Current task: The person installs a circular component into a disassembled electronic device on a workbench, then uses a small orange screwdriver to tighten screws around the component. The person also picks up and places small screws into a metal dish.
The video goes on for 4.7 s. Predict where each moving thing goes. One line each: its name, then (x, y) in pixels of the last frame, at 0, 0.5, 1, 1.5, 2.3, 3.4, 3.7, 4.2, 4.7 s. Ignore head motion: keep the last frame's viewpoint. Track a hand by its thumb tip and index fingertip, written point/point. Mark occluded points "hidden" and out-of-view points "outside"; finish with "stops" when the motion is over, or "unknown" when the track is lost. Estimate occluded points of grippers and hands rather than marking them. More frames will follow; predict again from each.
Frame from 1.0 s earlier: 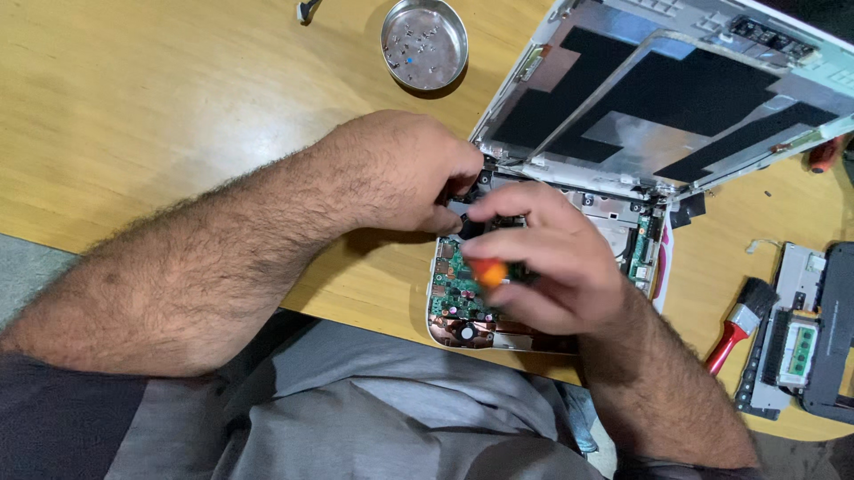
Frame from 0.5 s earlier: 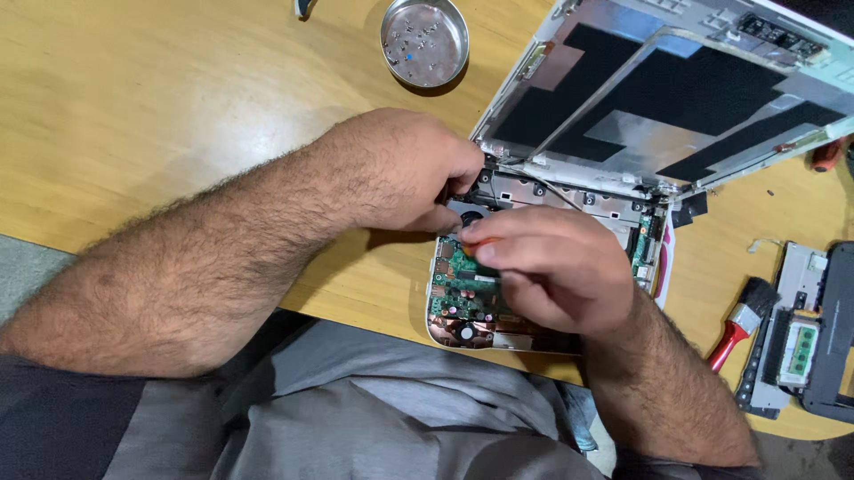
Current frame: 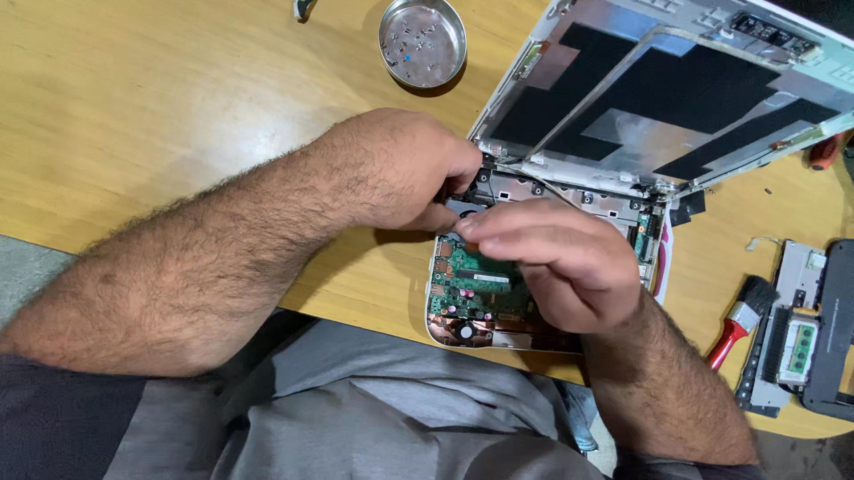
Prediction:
small orange screwdriver: (476, 244) (477, 244) (477, 248) (493, 248) (495, 243) (479, 242) hidden hidden hidden
right hand: (524, 249)/(483, 247) (517, 273)/(478, 255) (515, 275)/(485, 256) (490, 280)/(486, 268) (498, 265)/(482, 255) (520, 276)/(479, 251) (527, 259)/(480, 252) (529, 271)/(481, 258) (515, 265)/(488, 253)

